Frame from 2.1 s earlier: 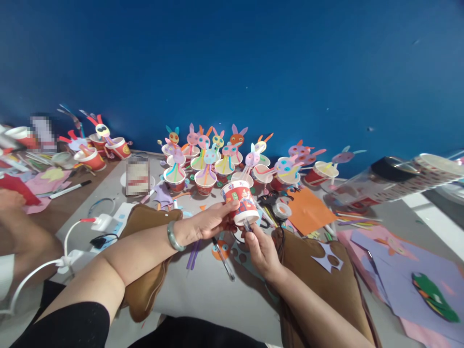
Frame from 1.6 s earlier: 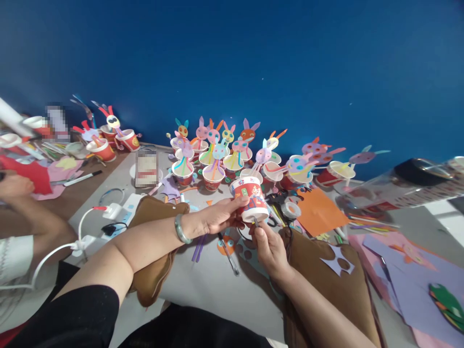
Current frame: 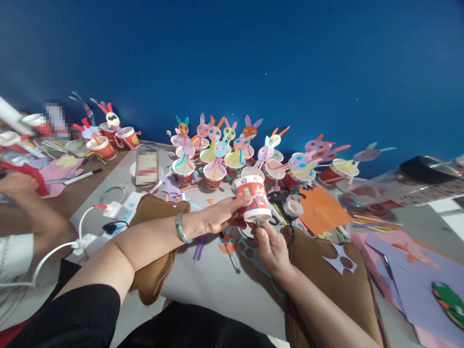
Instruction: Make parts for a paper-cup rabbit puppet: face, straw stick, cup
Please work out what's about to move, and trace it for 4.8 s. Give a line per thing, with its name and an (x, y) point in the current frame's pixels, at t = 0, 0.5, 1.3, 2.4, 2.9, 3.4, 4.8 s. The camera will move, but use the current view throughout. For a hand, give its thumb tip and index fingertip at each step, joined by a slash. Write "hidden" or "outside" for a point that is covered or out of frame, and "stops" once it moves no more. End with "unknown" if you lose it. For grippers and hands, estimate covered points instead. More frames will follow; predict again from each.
small purple-handled scissors: (258, 223) (253, 230) (253, 231) (265, 230) (259, 227) (262, 226) (258, 222)
left hand: (254, 196)/(255, 211) (255, 200)/(253, 215) (255, 199)/(254, 212) (251, 189)/(253, 206) (250, 189)/(257, 201) unknown
right hand: (257, 227)/(251, 235) (251, 234)/(244, 233) (251, 235)/(244, 232) (252, 232)/(256, 236) (260, 221)/(253, 240) (263, 219)/(259, 239) (258, 222)/(256, 241)

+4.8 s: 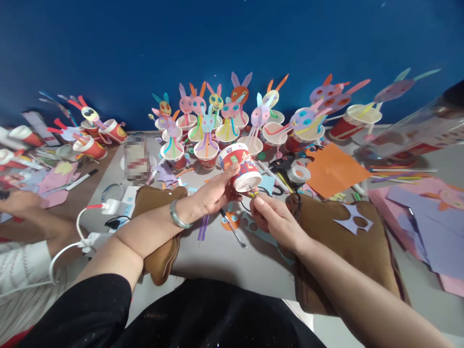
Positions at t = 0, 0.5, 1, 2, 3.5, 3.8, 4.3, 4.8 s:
red and white paper cup: (241, 167) (239, 166) (239, 167) (248, 179) (247, 182) (249, 181) (250, 179) (243, 172)
small purple-handled scissors: (255, 196) (254, 196) (256, 200) (278, 199) (271, 194) (273, 194) stops
left hand: (243, 162)/(251, 177) (245, 161)/(246, 178) (246, 164)/(246, 179) (255, 177)/(254, 193) unknown
right hand: (254, 196)/(257, 216) (253, 194)/(252, 213) (254, 192)/(255, 215) (255, 199)/(272, 199) (249, 194)/(255, 187) (249, 194)/(256, 185) (248, 196)/(258, 184) (258, 198)/(261, 197)

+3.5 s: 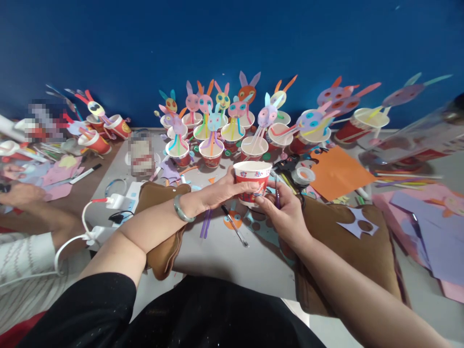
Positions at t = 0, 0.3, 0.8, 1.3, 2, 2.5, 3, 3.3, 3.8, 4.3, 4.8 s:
red and white paper cup: (252, 182) (255, 181) (256, 179) (249, 171) (253, 178) (252, 177) (251, 185) (249, 186) (250, 185) (246, 185) (248, 188)
small purple-handled scissors: (277, 194) (278, 194) (278, 196) (280, 197) (266, 193) (265, 190) (264, 190) (264, 191) (262, 190) (268, 195) (266, 194)
right hand: (255, 193)/(260, 186) (255, 193)/(261, 184) (254, 195)/(263, 184) (264, 198)/(266, 197) (261, 196)/(270, 211) (259, 193)/(271, 209) (259, 193)/(269, 209) (260, 194)/(268, 209) (257, 192)/(267, 208) (260, 197)/(274, 207) (259, 196)/(268, 206)

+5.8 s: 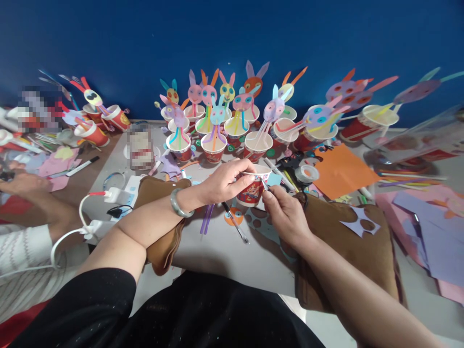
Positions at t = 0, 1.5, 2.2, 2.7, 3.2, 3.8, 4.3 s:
red and white paper cup: (253, 187) (250, 186) (249, 190) (248, 191) (248, 190) (248, 188) (248, 174)

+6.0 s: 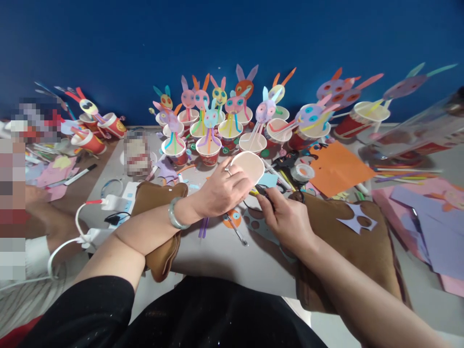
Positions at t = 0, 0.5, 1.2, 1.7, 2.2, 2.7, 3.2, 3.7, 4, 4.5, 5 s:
red and white paper cup: (246, 171) (247, 171) (248, 171) (249, 171) (248, 171) (250, 170) (249, 171) (250, 171) (250, 171) (249, 176) (251, 189)
small purple-handled scissors: (262, 192) (263, 189) (261, 192) (262, 191) (264, 191) (262, 191) (264, 191) (261, 192) (265, 191) (262, 190) (288, 189)
left hand: (248, 187)/(246, 187) (250, 186)/(246, 188) (252, 186)/(249, 186) (252, 186)/(249, 187) (252, 187)/(250, 187) (253, 188)/(252, 187) (253, 189)/(251, 188) (253, 188)/(251, 188) (253, 188)/(251, 188) (252, 181)/(249, 184) (252, 175)/(247, 179)
right hand: (257, 195)/(264, 205) (263, 192)/(269, 205) (259, 190)/(266, 207) (257, 192)/(266, 206) (258, 193)/(266, 203) (262, 190)/(265, 208) (260, 194)/(268, 204) (261, 190)/(264, 208) (259, 194)/(267, 204) (258, 191)/(266, 209) (265, 186)/(279, 196)

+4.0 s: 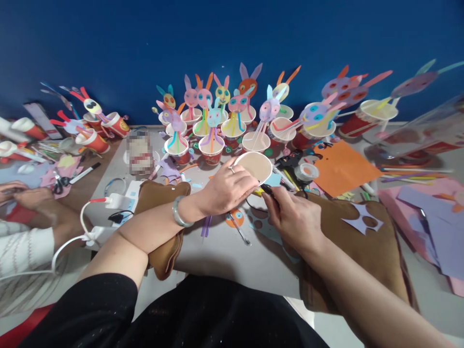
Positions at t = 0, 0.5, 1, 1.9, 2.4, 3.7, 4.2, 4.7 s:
red and white paper cup: (253, 171) (252, 175) (255, 189) (251, 194) (252, 194) (256, 187) (252, 177) (255, 177)
small purple-handled scissors: (268, 191) (265, 190) (292, 189) (274, 195) (275, 192) (279, 189) (290, 190) (261, 193)
left hand: (256, 188)/(255, 187) (256, 181)/(252, 184) (256, 174)/(250, 179) (249, 181)/(255, 182) (249, 181)/(251, 183) (251, 181)/(253, 180) (251, 174)/(250, 175) (253, 180)/(249, 182)
right hand: (263, 194)/(270, 204) (262, 191)/(270, 209) (269, 186)/(282, 196) (248, 204)/(255, 190) (247, 203)/(257, 191) (250, 197)/(263, 189) (284, 182)/(270, 190) (261, 194)/(264, 219)

